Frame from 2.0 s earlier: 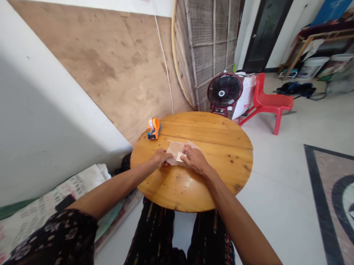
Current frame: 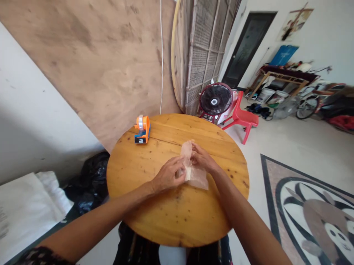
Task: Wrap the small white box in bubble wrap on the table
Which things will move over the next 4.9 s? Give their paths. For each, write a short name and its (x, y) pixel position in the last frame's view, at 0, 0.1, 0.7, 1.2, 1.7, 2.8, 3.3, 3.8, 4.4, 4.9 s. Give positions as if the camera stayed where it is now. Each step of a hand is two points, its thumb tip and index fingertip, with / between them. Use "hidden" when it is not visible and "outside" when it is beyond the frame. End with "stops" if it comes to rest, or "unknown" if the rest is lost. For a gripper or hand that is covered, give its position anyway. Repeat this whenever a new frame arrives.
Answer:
bubble wrap sheet: (193, 168) (194, 167) (195, 168) (194, 167) (191, 166) (185, 160) (185, 163) (182, 164) (185, 162) (185, 163)
left hand: (182, 174)/(186, 172) (183, 175)/(186, 172) (184, 177)/(193, 162) (185, 174)/(193, 166) (184, 174)/(193, 166) (188, 174)/(191, 177) (184, 173)/(188, 156) (176, 172)/(175, 174) (188, 171)/(180, 171) (184, 174)/(181, 171)

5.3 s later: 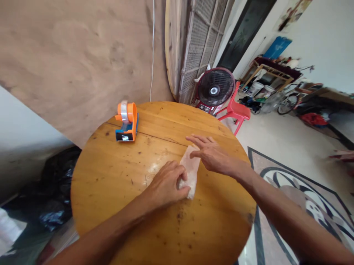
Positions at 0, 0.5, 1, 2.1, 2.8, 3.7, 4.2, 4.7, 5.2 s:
left hand: (184, 187)/(184, 181) (185, 188)/(198, 172) (185, 189)/(198, 176) (186, 188)/(194, 177) (186, 188)/(196, 177) (186, 190)/(199, 175) (185, 188)/(197, 163) (186, 189)/(198, 172) (186, 189)/(197, 172)

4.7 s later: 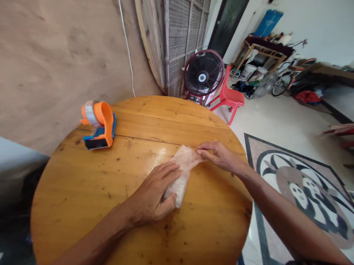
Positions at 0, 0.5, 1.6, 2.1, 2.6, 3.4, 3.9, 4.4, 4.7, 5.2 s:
left hand: (172, 195)/(185, 174) (173, 195)/(184, 174) (172, 197)/(185, 175) (173, 196)/(187, 175) (172, 199)/(187, 180) (169, 204)/(182, 194) (168, 205)/(183, 190) (167, 204)/(183, 189) (167, 204)/(184, 187) (168, 201)/(183, 184)
right hand: (199, 152)/(198, 157) (193, 151)/(187, 148) (192, 150)/(190, 149) (195, 153)/(184, 147) (194, 150)/(191, 152) (195, 151)/(184, 153) (196, 150)/(193, 152) (195, 147)/(191, 140) (198, 143)/(194, 140) (193, 137)/(193, 134)

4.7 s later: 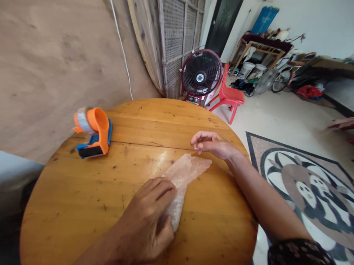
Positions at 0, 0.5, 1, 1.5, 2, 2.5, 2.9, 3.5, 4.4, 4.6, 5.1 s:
bubble wrap sheet: (180, 183) (180, 180) (180, 179) (178, 179) (175, 186) (175, 186) (174, 186) (176, 186) (175, 188) stops
left hand: (166, 217)/(183, 197) (166, 213)/(182, 193) (170, 211)/(183, 187) (178, 207)/(181, 189) (181, 209)/(182, 167) (181, 210)/(183, 170) (181, 210)/(182, 171) (180, 208)/(181, 165) (180, 207)/(184, 169) (179, 206)/(182, 173) (179, 206)/(182, 174)
right hand: (197, 147)/(193, 144) (192, 140)/(191, 137) (184, 139)/(182, 136) (171, 140)/(169, 137) (170, 141)/(168, 140) (171, 139)/(172, 140) (180, 136)/(182, 137) (183, 148)/(186, 150) (178, 155)/(173, 154) (178, 159)/(170, 155) (176, 161)/(166, 155)

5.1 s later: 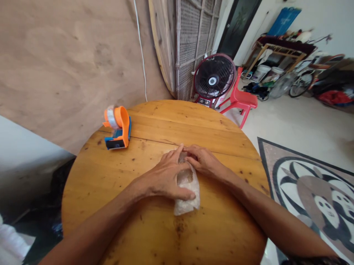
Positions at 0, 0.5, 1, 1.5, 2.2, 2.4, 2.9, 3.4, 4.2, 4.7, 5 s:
bubble wrap sheet: (187, 185) (186, 185) (186, 184) (186, 184) (185, 178) (186, 179) (186, 178) (187, 178) (185, 177) (184, 177) (183, 178)
left hand: (191, 198)/(194, 171) (191, 197)/(194, 171) (192, 194)/(196, 169) (192, 195)/(186, 173) (193, 195)/(185, 185) (191, 196)/(189, 183) (186, 200)/(191, 200) (200, 198)/(197, 205) (189, 195)/(191, 190) (191, 206)/(196, 200) (187, 207)/(192, 210)

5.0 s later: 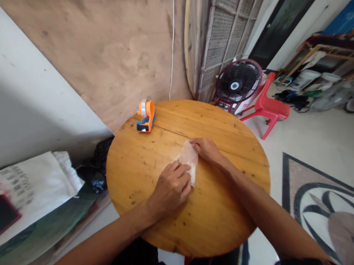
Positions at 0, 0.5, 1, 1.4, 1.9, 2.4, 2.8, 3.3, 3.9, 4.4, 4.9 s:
bubble wrap sheet: (188, 162) (188, 158) (188, 160) (189, 161) (188, 163) (185, 177) (181, 180) (182, 180) (182, 188) (184, 206) (180, 208)
left hand: (187, 179)/(191, 182) (191, 173)/(189, 180) (188, 174)/(187, 183) (189, 177)/(188, 183) (188, 179)/(192, 180) (185, 179)/(188, 180) (180, 184)/(181, 183) (176, 188)/(182, 167) (185, 196)/(194, 179) (186, 214)/(187, 203) (183, 216)/(187, 198)
right hand: (194, 144)/(189, 143) (194, 144)/(195, 137) (193, 146)/(194, 145) (195, 145)/(193, 143) (193, 144)/(192, 145) (186, 173)/(187, 175) (185, 181)/(182, 180) (186, 195)/(177, 186) (190, 204)/(181, 190) (185, 218)/(187, 185) (190, 215)/(187, 190)

